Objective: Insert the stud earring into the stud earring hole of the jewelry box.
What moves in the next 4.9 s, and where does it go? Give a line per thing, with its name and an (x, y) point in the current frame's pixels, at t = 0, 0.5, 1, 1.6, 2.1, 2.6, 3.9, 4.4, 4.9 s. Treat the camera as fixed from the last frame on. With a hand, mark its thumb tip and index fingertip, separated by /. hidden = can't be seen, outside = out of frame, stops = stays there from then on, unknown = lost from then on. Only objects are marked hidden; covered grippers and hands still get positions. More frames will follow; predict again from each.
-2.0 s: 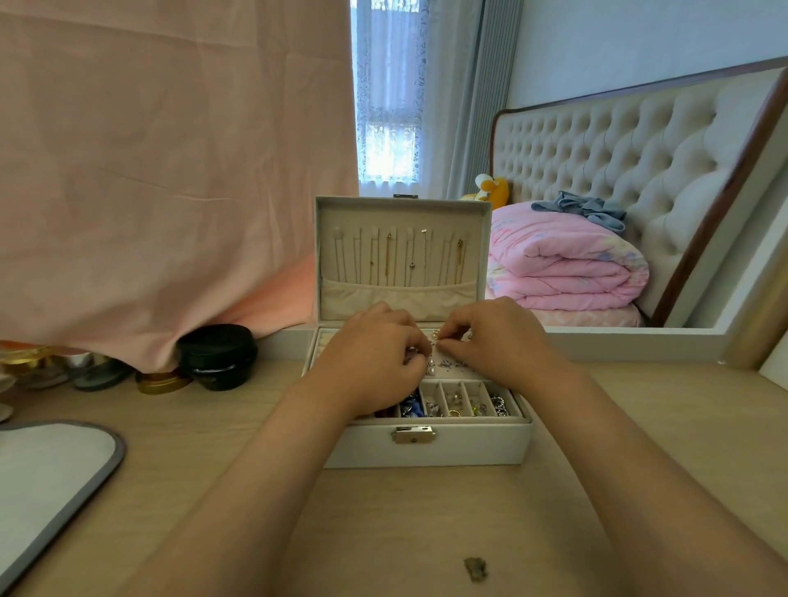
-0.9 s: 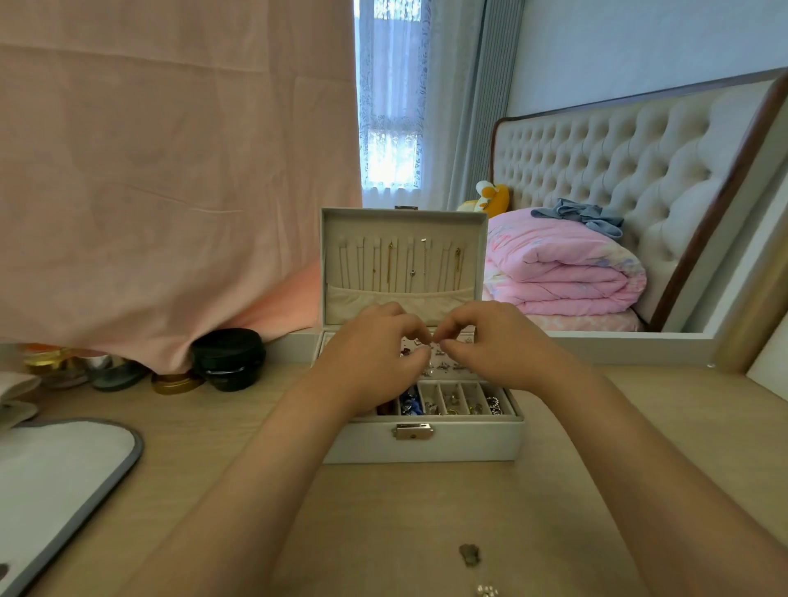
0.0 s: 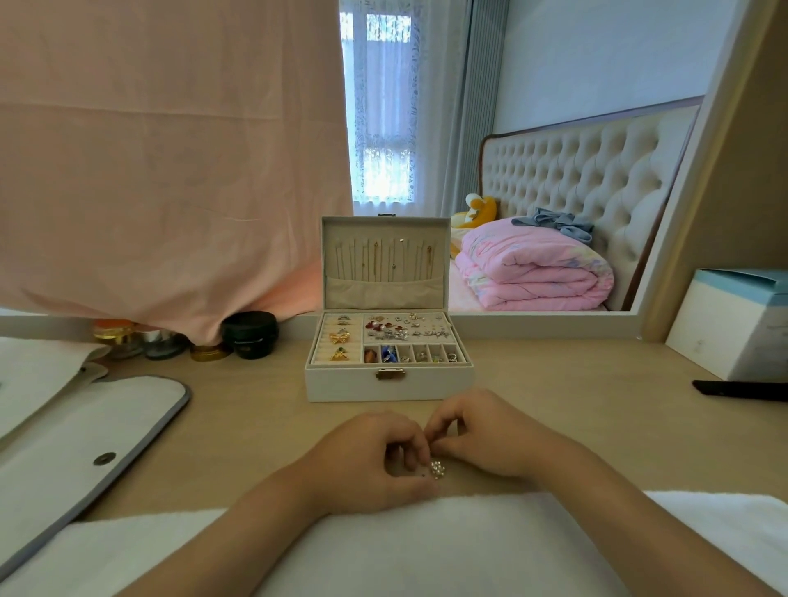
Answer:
dark square stud earring: (426, 440) (423, 429) (424, 426) (421, 321) (414, 264) (398, 277) (385, 318) hidden hidden
small silver stud earring: (425, 471) (415, 449) (407, 430) hidden hidden hidden hidden (387, 289) (419, 287)
left hand: (439, 483)/(430, 465) (414, 437)/(425, 437) (412, 438)/(419, 424) (413, 318)/(421, 321) (410, 259)/(411, 264) (395, 276)/(398, 278) (375, 279)/(377, 277) (383, 286)/(383, 278) (413, 280)/(413, 280)
right hand: (431, 446)/(421, 446) (426, 435)/(418, 427) (423, 431)/(418, 422) (424, 320)/(425, 309) (417, 266)/(413, 260) (402, 277)/(400, 273) (382, 314)/(382, 313) (394, 291)/(392, 279) (413, 290)/(414, 281)

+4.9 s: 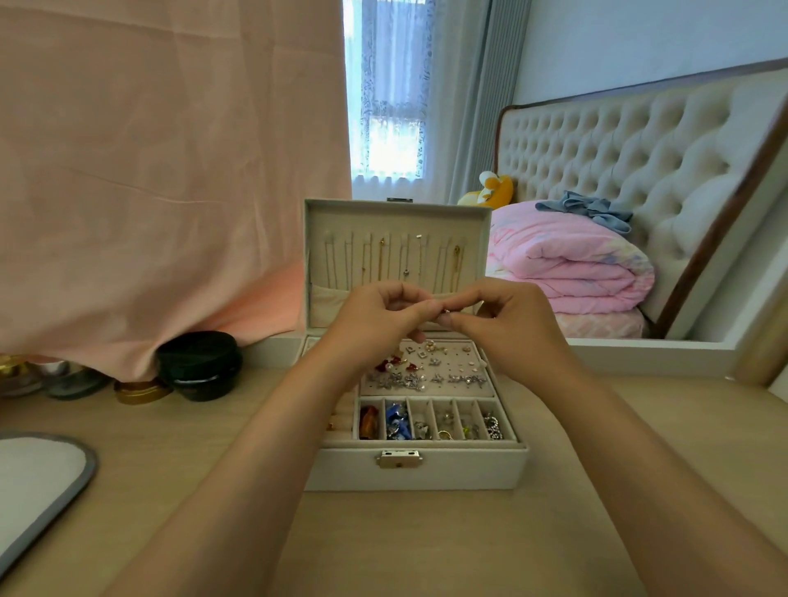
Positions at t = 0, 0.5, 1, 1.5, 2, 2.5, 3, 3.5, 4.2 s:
small silver stud earring: (446, 313) (443, 307) (459, 334) (442, 345) (432, 356) (446, 353) (462, 350) (452, 381) (456, 383)
left hand: (438, 304)/(438, 302) (445, 303)/(438, 295) (445, 354)/(449, 348) (445, 328)/(444, 329) (436, 310)/(434, 312) (456, 297)/(442, 304) (453, 346)/(456, 348) (444, 381)/(446, 360) (447, 386)/(449, 361)
right hand: (437, 318)/(440, 306) (446, 313)/(442, 303) (460, 337)/(459, 336) (442, 348)/(443, 346) (432, 355)/(432, 358) (435, 324)/(441, 305) (464, 353)/(466, 345) (456, 373)/(449, 375) (460, 381)/(452, 379)

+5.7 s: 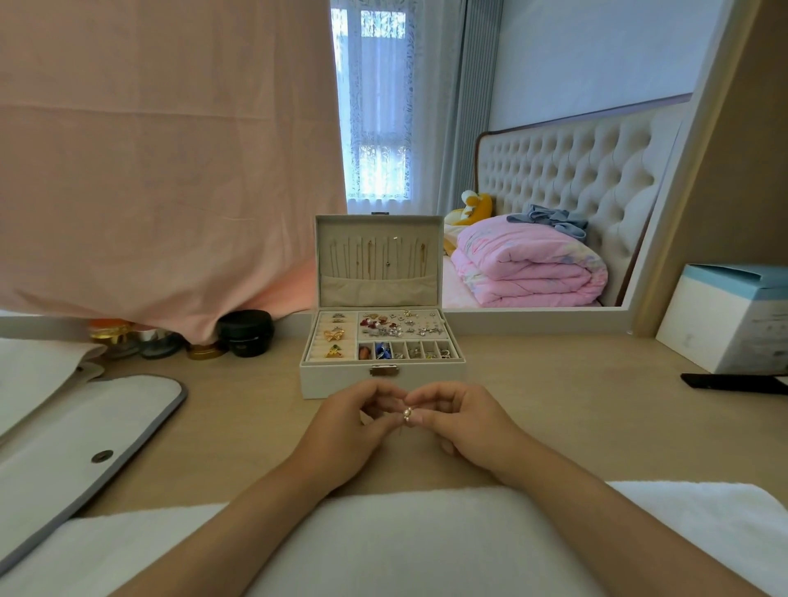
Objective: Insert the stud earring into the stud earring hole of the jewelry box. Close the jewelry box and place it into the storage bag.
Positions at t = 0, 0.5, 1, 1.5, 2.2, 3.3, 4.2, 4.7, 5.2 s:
white jewelry box: (382, 325) (382, 325) (382, 325) (382, 325) (382, 325) (382, 325) (385, 340) (384, 346) (384, 346)
pearl cluster stud earring: (408, 415) (409, 390) (429, 308) (426, 300) (418, 310) hidden hidden hidden hidden
left hand: (403, 418)/(408, 399) (407, 398)/(410, 389) (404, 309)/(411, 298) (409, 310)/(420, 301) (408, 312)/(415, 295) (338, 244)/(330, 230) (326, 278)/(321, 260) (335, 355)/(335, 318) (368, 359)/(373, 315)
right hand: (408, 415)/(405, 405) (405, 399)/(407, 384) (431, 309)/(433, 304) (424, 299)/(426, 298) (420, 305)/(415, 308) (429, 273)/(439, 243) (448, 286)/(446, 265) (434, 361)/(429, 316) (405, 367)/(399, 316)

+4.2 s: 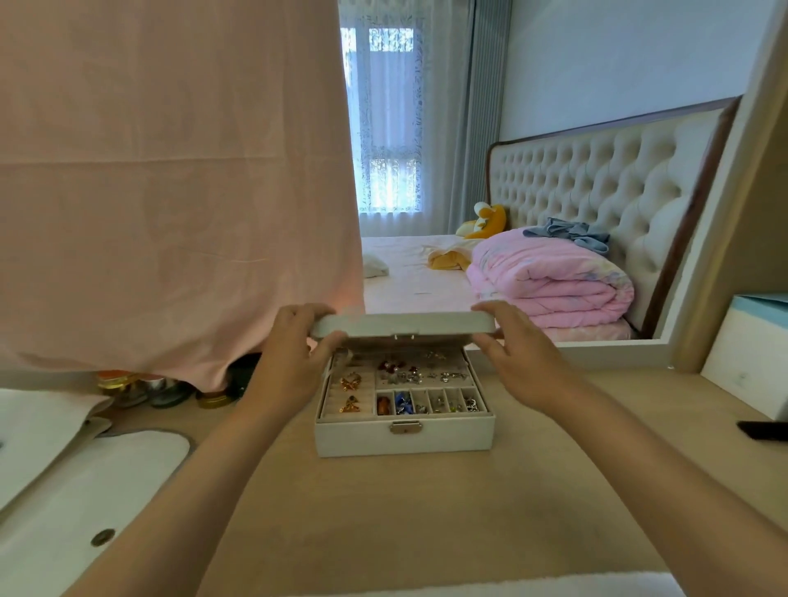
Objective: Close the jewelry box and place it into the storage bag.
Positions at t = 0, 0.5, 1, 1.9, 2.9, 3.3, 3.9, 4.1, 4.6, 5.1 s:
white jewelry box: (405, 388) (404, 394) (404, 396) (401, 434) (142, 490) (19, 523) outside stops
white storage bag with gray straps: (55, 474) (55, 474) (55, 474) (55, 474) (55, 474) (55, 474) outside outside outside outside
left hand: (341, 328)/(335, 307) (352, 413)/(351, 371) (388, 418)/(393, 367) (356, 399)/(354, 377) (52, 472)/(64, 439) outside outside outside outside outside
right hand: (474, 333)/(470, 309) (461, 418)/(453, 366) (429, 426)/(421, 367) (468, 418)/(466, 370) (179, 439)/(244, 376) (85, 458)/(155, 395) outside outside outside (51, 479)/outside

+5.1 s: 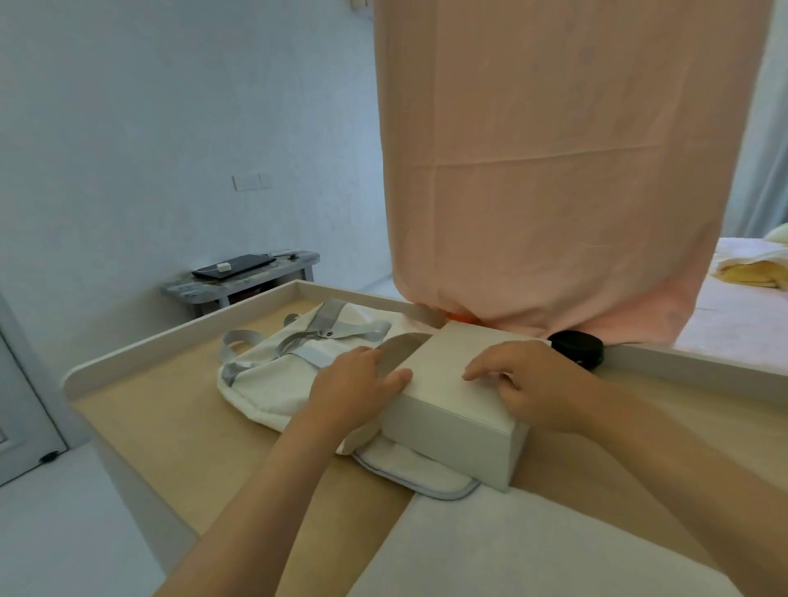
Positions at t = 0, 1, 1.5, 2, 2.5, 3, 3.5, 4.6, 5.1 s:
white jewelry box: (458, 396) (442, 384) (431, 403) (431, 403) (431, 403) (431, 402) (418, 405) (383, 394) (356, 392)
white storage bag with gray straps: (323, 372) (315, 381) (308, 379) (308, 378) (312, 375) (315, 371) (316, 371) (326, 378) (324, 372)
left hand: (409, 365)/(386, 347) (365, 339)/(382, 322) (374, 343)/(386, 334) (394, 314)/(397, 322) (396, 332)/(424, 314) (396, 347)/(426, 322) (395, 332)/(430, 310) (374, 329)/(376, 349) (350, 306)/(367, 313)
right hand: (499, 378)/(462, 375) (435, 459)/(419, 376) (404, 363)/(402, 347) (427, 316)/(432, 317) (451, 326)/(443, 321) (475, 444)/(437, 371) (483, 436)/(423, 390) (413, 430)/(366, 378) (383, 419)/(340, 366)

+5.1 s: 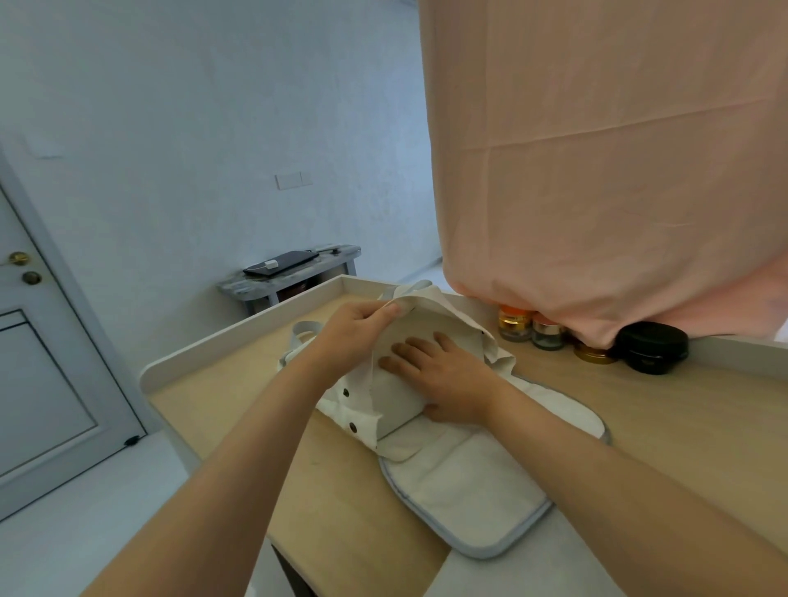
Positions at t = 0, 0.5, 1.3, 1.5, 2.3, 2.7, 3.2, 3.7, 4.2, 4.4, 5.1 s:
white jewelry box: (406, 388) (388, 377) hidden hidden hidden hidden hidden hidden hidden hidden hidden
white storage bag with gray straps: (376, 369) (371, 362) (391, 378) (393, 377) (410, 382) (401, 376) (398, 378) (395, 371) stops
left hand: (402, 302)/(420, 309) (398, 300)/(418, 306) (408, 368)/(413, 336) (415, 390)/(408, 334) (526, 419)/(522, 393) (472, 374)/(479, 359) (416, 343)/(416, 340) (408, 325)/(413, 331) (417, 333)/(416, 337) (411, 327)/(414, 334) (411, 327)/(414, 336)
right hand: (437, 417)/(391, 363) (400, 382)/(367, 338) (471, 393)/(446, 368) (463, 404)/(449, 371) (593, 458)/(535, 428) (535, 392)/(514, 384) (459, 347)/(465, 359) (436, 327)/(445, 342) (432, 337)/(440, 347) (429, 330)/(437, 341) (429, 330)/(431, 336)

